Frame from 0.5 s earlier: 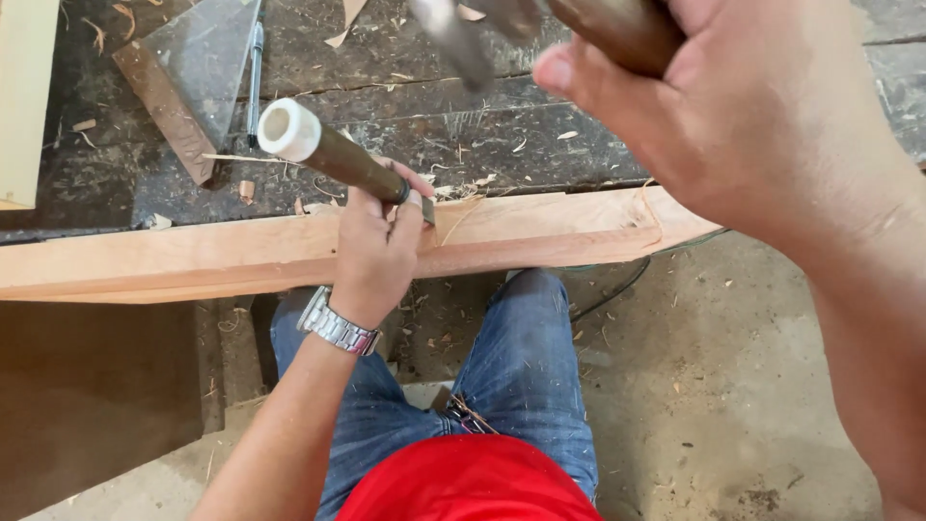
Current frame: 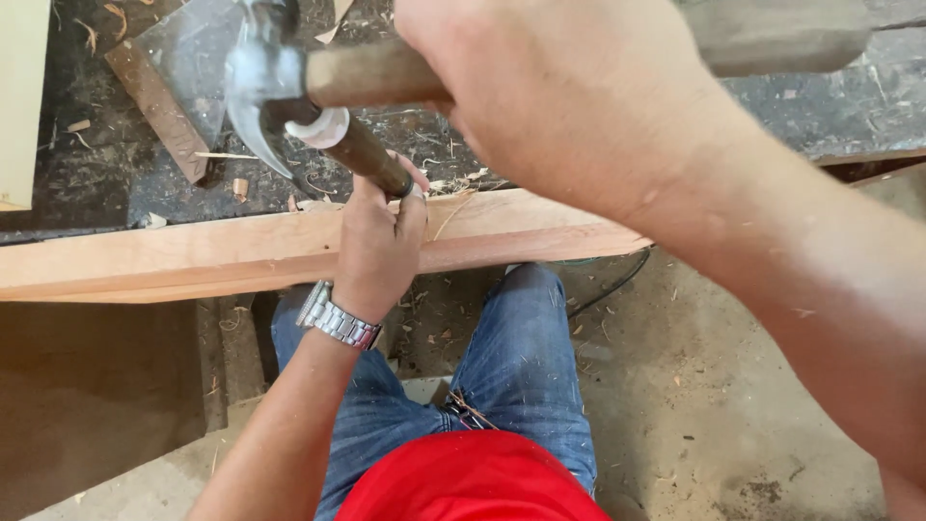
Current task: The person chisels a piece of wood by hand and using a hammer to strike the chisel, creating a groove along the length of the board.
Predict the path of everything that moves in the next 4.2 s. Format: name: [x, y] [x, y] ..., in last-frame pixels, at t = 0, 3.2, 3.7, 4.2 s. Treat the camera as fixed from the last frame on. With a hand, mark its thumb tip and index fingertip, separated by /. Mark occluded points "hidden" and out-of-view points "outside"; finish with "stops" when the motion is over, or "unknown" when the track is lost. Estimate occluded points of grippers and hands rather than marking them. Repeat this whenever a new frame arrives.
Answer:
wood-handled chisel with white cap: [368, 158] [388, 166] [373, 158] [382, 154]
claw hammer with wooden handle: [398, 72] [443, 58] [574, 18] hidden
left hand: [415, 192]/[415, 175] [428, 204]/[430, 187] [422, 192]/[421, 181] [430, 195]/[429, 177]
right hand: [446, 65]/[455, 38] [538, 73]/[533, 53] [559, 50]/[587, 29] [591, 29]/[598, 32]

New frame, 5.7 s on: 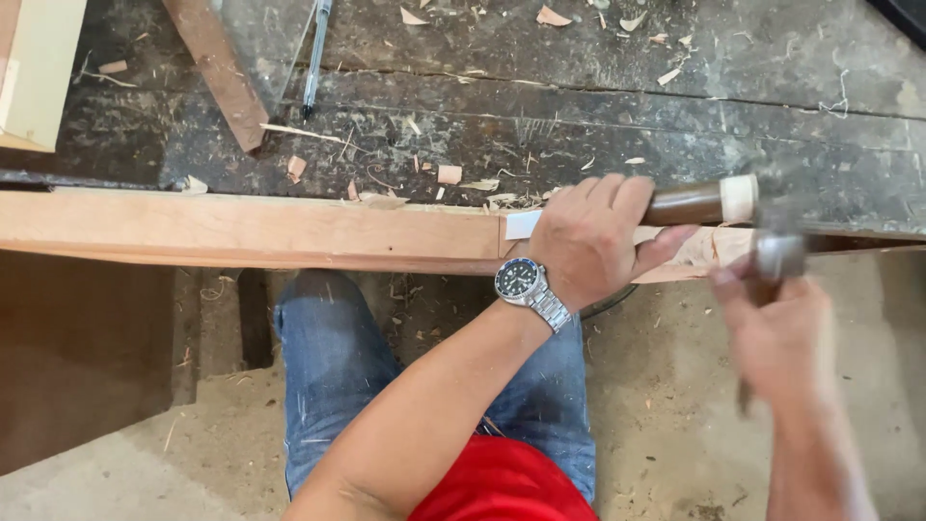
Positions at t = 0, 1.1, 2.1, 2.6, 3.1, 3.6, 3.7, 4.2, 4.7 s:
wood-handled chisel with white cap: [651, 208] [647, 199] [655, 225] [639, 228] [706, 268] [683, 217] [676, 217] [671, 215] [667, 217]
claw hammer with wooden handle: [765, 287] [878, 362] [857, 271] [791, 278] outside [760, 287] [823, 284] [734, 283] [721, 294]
left hand: [691, 229]/[641, 203] [691, 221]/[636, 201] [704, 256]/[650, 226] [685, 249]/[625, 223] [741, 301]/[706, 259] [715, 244]/[669, 214] [708, 241]/[661, 214] [712, 238]/[663, 208] [701, 235]/[652, 212]
right hand: [766, 267]/[774, 271] [883, 278]/[896, 288] [802, 267]/[817, 273] [731, 273]/[740, 275] [870, 292]/[877, 301] [725, 291]/[734, 293] [771, 268]/[781, 272] [703, 283]/[711, 283] [722, 270]/[726, 275]

